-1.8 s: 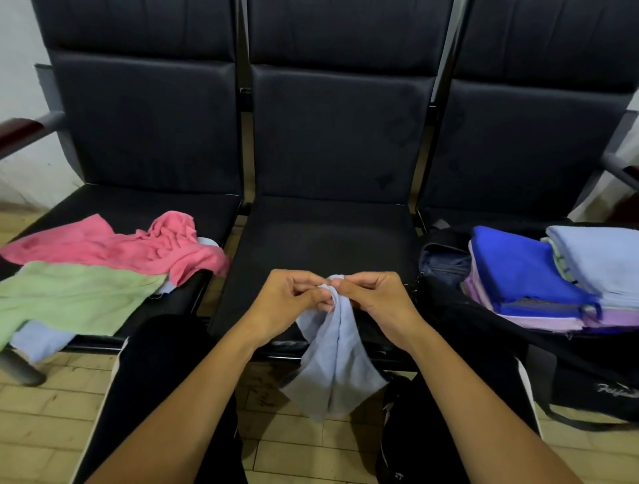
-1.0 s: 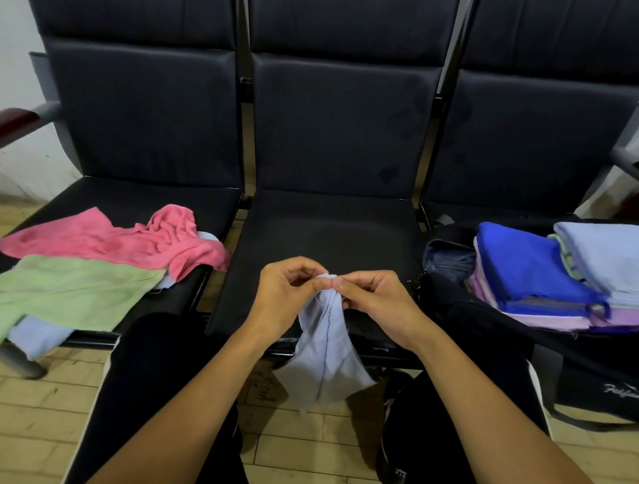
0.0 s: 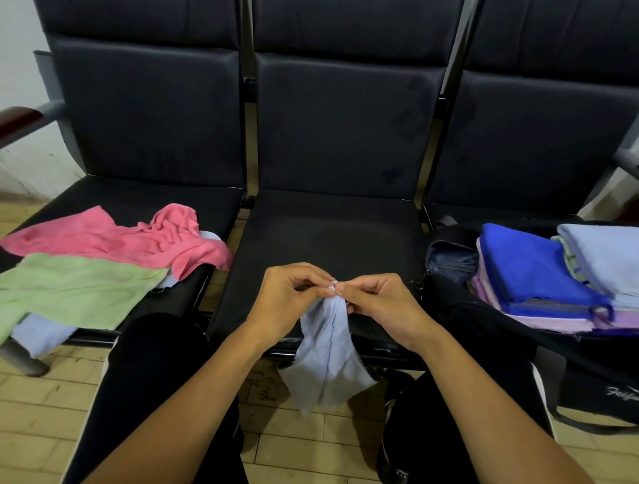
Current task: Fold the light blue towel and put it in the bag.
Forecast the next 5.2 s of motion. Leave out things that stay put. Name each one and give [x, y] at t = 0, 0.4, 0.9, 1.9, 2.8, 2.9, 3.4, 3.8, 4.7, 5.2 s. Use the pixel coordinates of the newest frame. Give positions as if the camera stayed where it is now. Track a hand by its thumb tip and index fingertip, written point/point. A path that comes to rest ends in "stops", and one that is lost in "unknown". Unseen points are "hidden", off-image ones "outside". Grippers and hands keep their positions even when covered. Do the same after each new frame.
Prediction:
light blue towel: [326, 351] [327, 346] [325, 352] [318, 322] [342, 305] [341, 317] [338, 280] [341, 288] [404, 271] [507, 269]
left hand: [332, 292]/[336, 285] [329, 284]/[328, 279] [333, 289]/[335, 277] [300, 253]/[293, 256] [307, 265]/[318, 268] [309, 272]/[317, 271] [290, 261]/[287, 251] [294, 252]/[304, 266] [363, 261]/[348, 213] [464, 263]/[456, 216]
right hand: [339, 288]/[330, 289] [342, 277]/[332, 277] [335, 298]/[332, 284] [363, 281]/[351, 268] [373, 267]/[360, 270] [370, 278]/[358, 277] [388, 266]/[411, 269] [386, 260]/[383, 283] [436, 249]/[433, 230] [499, 268]/[506, 240]

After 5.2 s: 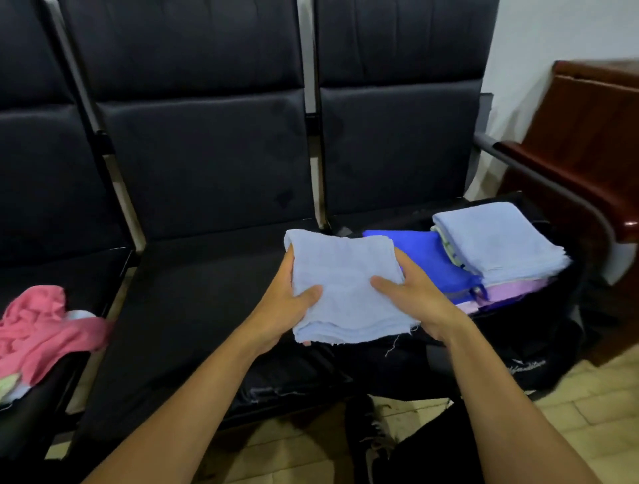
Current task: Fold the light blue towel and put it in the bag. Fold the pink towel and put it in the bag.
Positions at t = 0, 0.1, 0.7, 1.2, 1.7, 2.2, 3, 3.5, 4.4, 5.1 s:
light blue towel: [346, 287] [372, 270] [426, 254] [425, 248] [428, 238] [411, 257] stops
pink towel: [38, 334] [38, 334] [38, 334] [38, 334] [38, 334] [38, 334] [51, 327] [52, 335] [168, 223] [233, 132]
left hand: [329, 283]/[313, 236] [351, 268]/[335, 221] [410, 265]/[392, 216] [416, 262]/[398, 222] [380, 263]/[377, 254] [236, 281]/[245, 282] [23, 387]/[25, 362] [44, 350]/[47, 340] outside unknown
right hand: [371, 275]/[375, 244] [399, 257]/[405, 231] [482, 259]/[469, 248] [464, 252]/[464, 242] [407, 252]/[405, 247] [244, 269]/[241, 286] [49, 365]/[37, 337] [68, 346]/[53, 328] outside unknown

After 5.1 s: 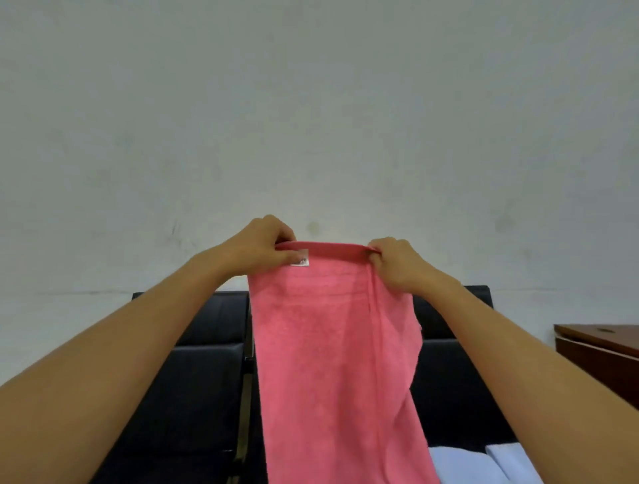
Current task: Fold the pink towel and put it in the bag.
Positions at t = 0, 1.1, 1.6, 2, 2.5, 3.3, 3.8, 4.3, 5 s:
pink towel: [337, 369] [333, 364] [302, 470] [306, 470] [310, 391] outside outside outside outside
left hand: [308, 257]/[291, 262] [256, 285]/[262, 283] [246, 451]/[253, 444] [249, 373]/[252, 363] [251, 373]/[257, 373] outside outside outside/[274, 479] outside
right hand: [372, 252]/[368, 268] [380, 290]/[374, 290] [363, 435]/[385, 440] [370, 370]/[366, 369] [373, 380]/[370, 381] outside outside [363, 478]/[365, 475] [362, 468]/[362, 471]

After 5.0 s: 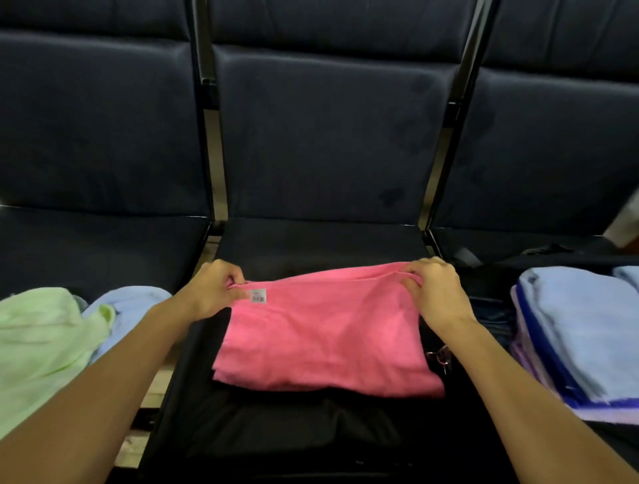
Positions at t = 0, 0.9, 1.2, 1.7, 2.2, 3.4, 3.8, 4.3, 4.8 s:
pink towel: [329, 333] [334, 372] [333, 375] [335, 375] [332, 375] [340, 442] outside outside outside
left hand: [246, 298]/[238, 297] [220, 330]/[221, 333] [208, 334]/[212, 329] [203, 340]/[205, 337] [191, 317]/[189, 326] [204, 322]/[208, 334] [346, 380]/[358, 367] [353, 381]/[365, 377] [357, 381]/[351, 382]
right hand: [403, 275]/[401, 277] [476, 332]/[467, 323] [484, 335]/[479, 320] [491, 327]/[482, 311] [499, 325]/[490, 308] [472, 327]/[447, 318] [370, 376]/[350, 358] [366, 373]/[342, 361] [355, 403]/[340, 383]

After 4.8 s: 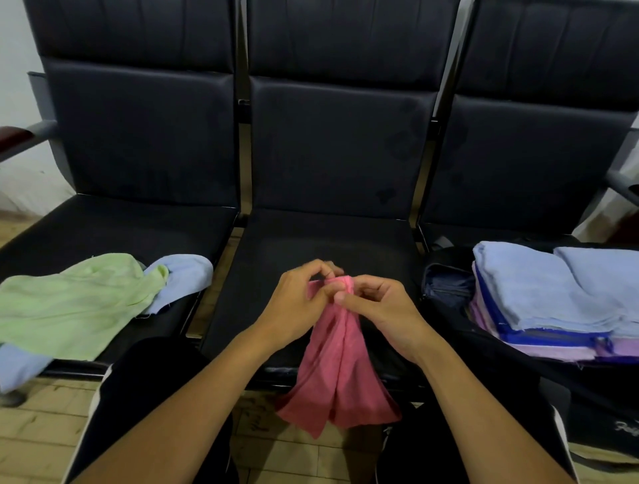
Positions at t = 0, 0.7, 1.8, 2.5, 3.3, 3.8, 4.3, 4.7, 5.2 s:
pink towel: [337, 363] [321, 350] [311, 335] [302, 331] [331, 294] [330, 296] [327, 290] [332, 298] [342, 286]
left hand: [341, 287]/[338, 289] [303, 304]/[306, 300] [286, 249]/[311, 265] [253, 243]/[289, 255] [283, 283]/[294, 277] [281, 261]/[280, 285] [270, 241]/[294, 257] [298, 254]/[286, 282] [316, 281]/[312, 237]
right hand: [339, 295]/[331, 287] [374, 296]/[371, 294] [348, 302]/[340, 292] [337, 307]/[319, 302] [372, 288]/[365, 291] [386, 272]/[385, 294] [381, 285]/[366, 270] [394, 270]/[379, 268] [381, 261]/[381, 239]

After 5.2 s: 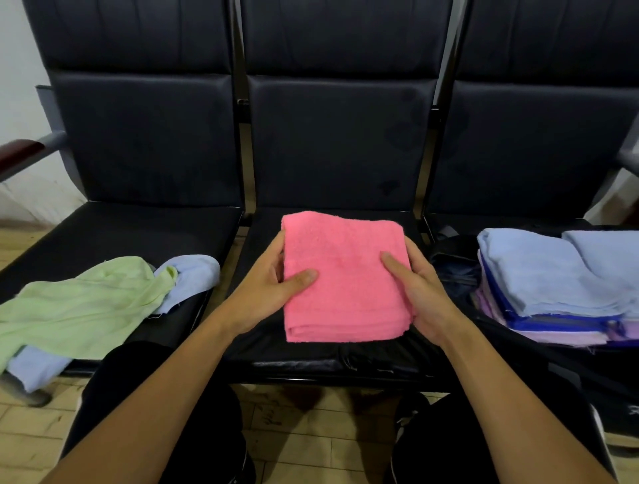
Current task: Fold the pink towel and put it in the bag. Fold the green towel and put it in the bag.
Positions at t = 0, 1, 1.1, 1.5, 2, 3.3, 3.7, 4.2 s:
pink towel: [344, 277] [579, 261] [613, 255] outside outside hidden hidden hidden
light green towel: [80, 307] [80, 307] [80, 307] [80, 307] [80, 307] [80, 307] [80, 307] [61, 317]
left hand: [319, 273]/[313, 230] [571, 266]/[529, 201] [605, 260]/[556, 197] outside/[579, 227] outside/[630, 264] [186, 295]/[187, 294] [128, 315]/[130, 302] [129, 303]/[130, 299]
right hand: [383, 252]/[383, 230] outside outside outside outside [197, 294]/[195, 299] [153, 316]/[143, 299] [133, 298]/[143, 304]

